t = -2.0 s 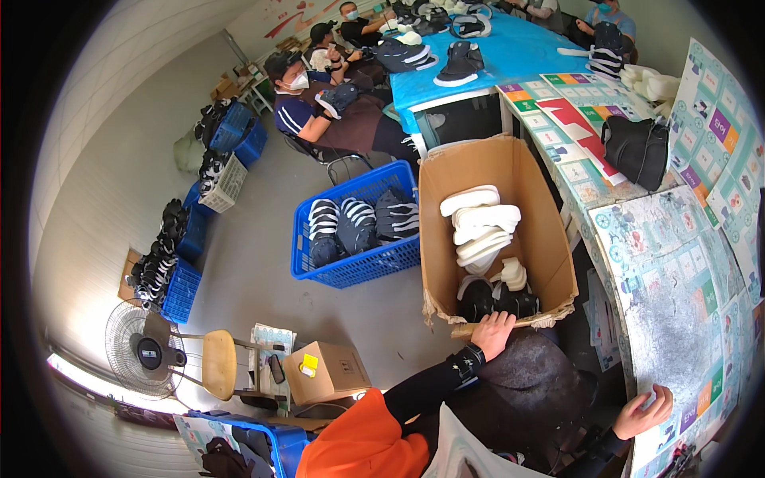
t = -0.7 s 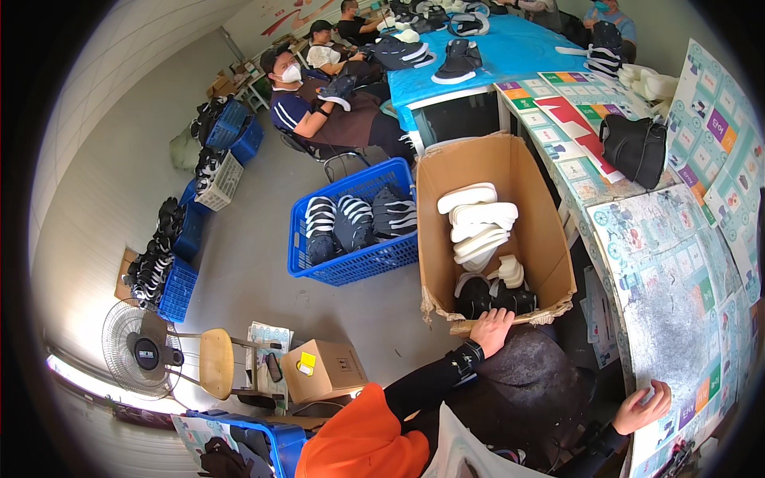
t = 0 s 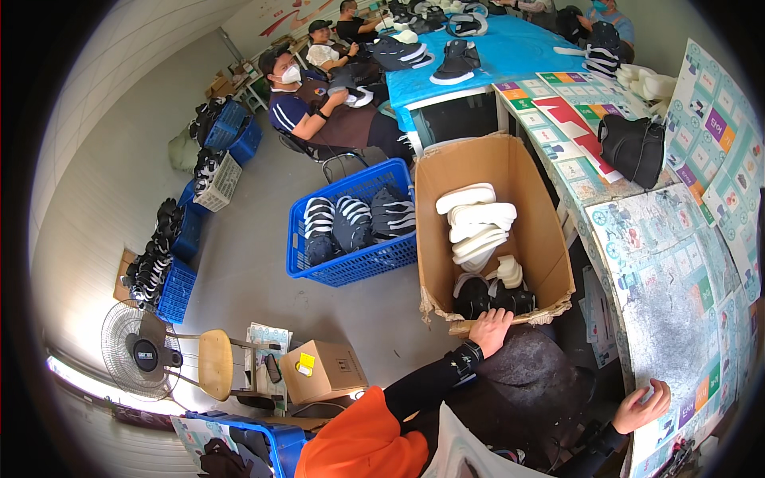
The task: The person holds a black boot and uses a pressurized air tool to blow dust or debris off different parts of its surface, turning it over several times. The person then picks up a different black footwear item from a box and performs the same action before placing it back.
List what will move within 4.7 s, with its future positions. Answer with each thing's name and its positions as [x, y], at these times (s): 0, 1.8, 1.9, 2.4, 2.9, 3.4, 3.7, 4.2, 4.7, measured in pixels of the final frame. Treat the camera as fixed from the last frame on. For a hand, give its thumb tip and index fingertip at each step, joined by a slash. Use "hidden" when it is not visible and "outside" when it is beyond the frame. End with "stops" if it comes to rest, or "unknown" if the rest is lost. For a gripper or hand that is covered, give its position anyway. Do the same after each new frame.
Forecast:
left hand: [502, 327]/[506, 319] [501, 325]/[505, 318] [499, 326]/[504, 319] [503, 326]/[504, 319] [504, 325]/[503, 320] [504, 326]/[505, 320] [505, 325]/[505, 320] [505, 325]/[505, 320] [538, 341]/[530, 335]
right hand: [652, 387]/[657, 382] [666, 416]/[694, 370] [650, 445]/[703, 394] [665, 435]/[701, 374] [664, 373]/[670, 359] [654, 376]/[660, 368] [655, 377]/[660, 369] [686, 393]/[678, 384] [620, 365]/[669, 344]

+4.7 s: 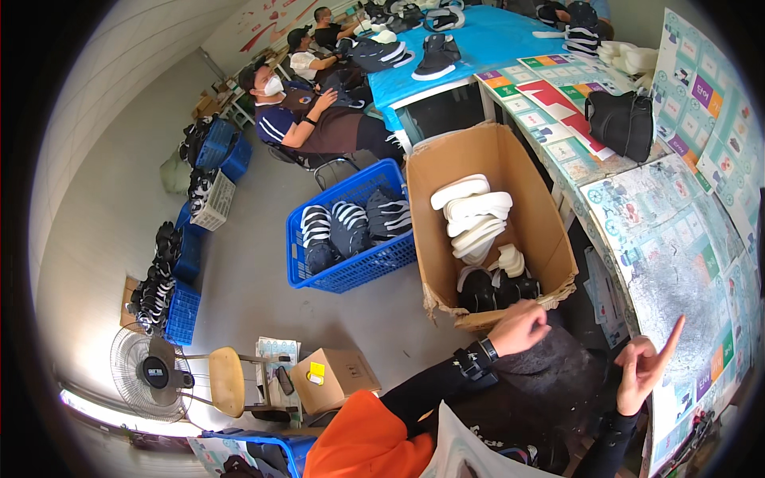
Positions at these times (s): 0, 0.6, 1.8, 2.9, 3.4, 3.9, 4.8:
left hand: [547, 327]/[538, 322] [570, 369]/[560, 361] [486, 309]/[475, 306] stops
right hand: [632, 343]/[680, 317] [580, 412]/[570, 353] [671, 350]/[678, 339] [670, 353]/[673, 344] unknown

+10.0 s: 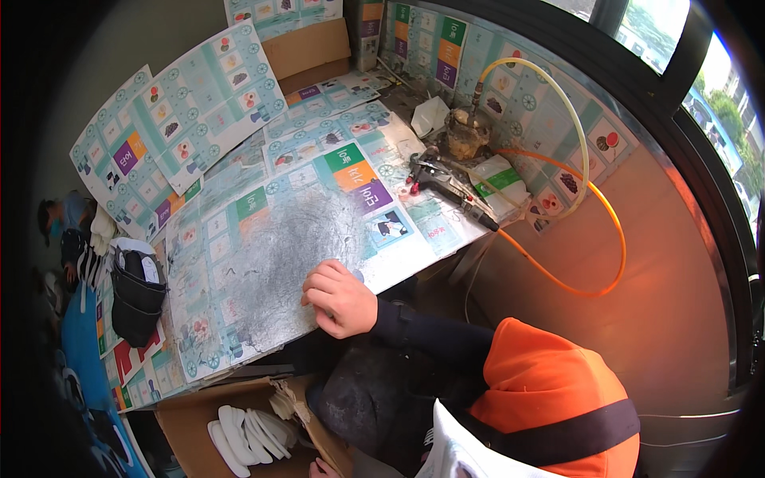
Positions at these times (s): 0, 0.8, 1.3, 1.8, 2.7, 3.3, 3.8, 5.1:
right hand: [322, 311]/[310, 305] [330, 282]/[320, 278] unknown

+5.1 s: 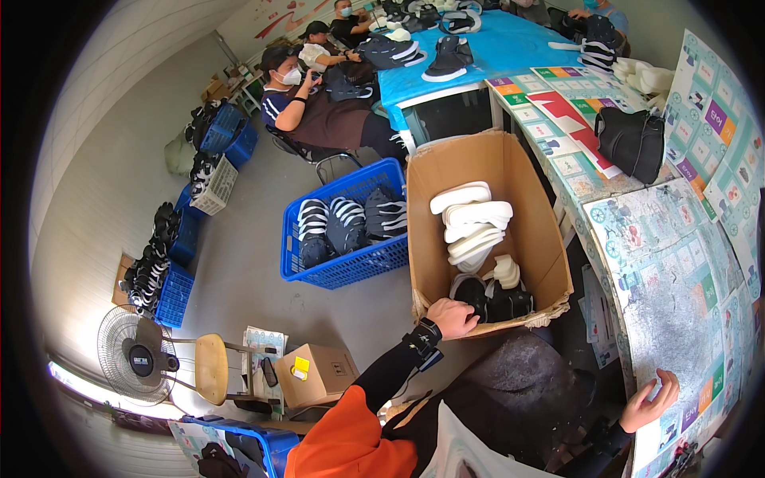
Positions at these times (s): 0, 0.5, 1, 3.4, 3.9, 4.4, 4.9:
left hand: [476, 318]/[465, 319] [475, 319]/[464, 320] [476, 318]/[465, 319] [500, 160]/[488, 99] [576, 409]/[621, 396] [423, 77]/[430, 44] [203, 405]/outside

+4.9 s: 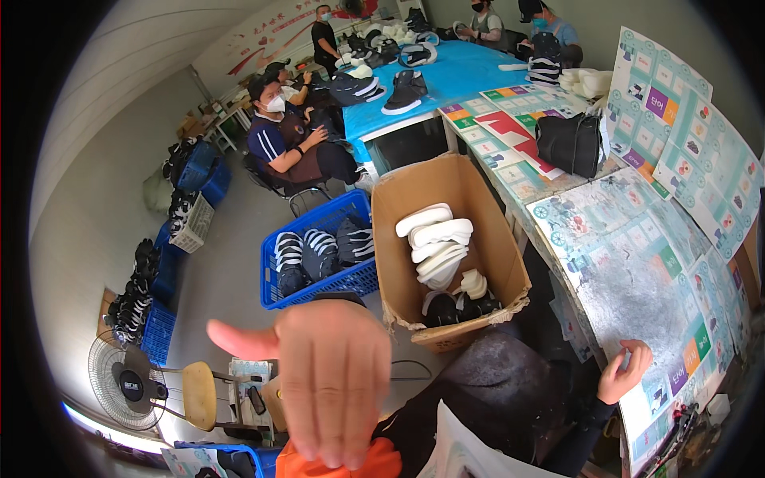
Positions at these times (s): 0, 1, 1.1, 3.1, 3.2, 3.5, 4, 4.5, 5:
stack of black shoe uppers with pale lining: [575, 143] [575, 143] [575, 143] [502, 332] [503, 331] [503, 334] [496, 335] stops
left hand: [204, 322]/[318, 449] [456, 281]/[472, 253] [479, 283]/[490, 261] [493, 334]/[498, 293] [491, 341]/[498, 301] [489, 341]/[494, 318] [481, 332]/[479, 325] [472, 308]/[465, 309] [462, 315]/[462, 318]
right hand: [622, 352]/[625, 346] [612, 348]/[614, 343] [619, 351]/[621, 346] [531, 346]/[543, 305] [533, 347]/[547, 307] [530, 352]/[546, 315] [523, 352]/[528, 341] [522, 327]/[521, 329] [530, 325]/[528, 322]

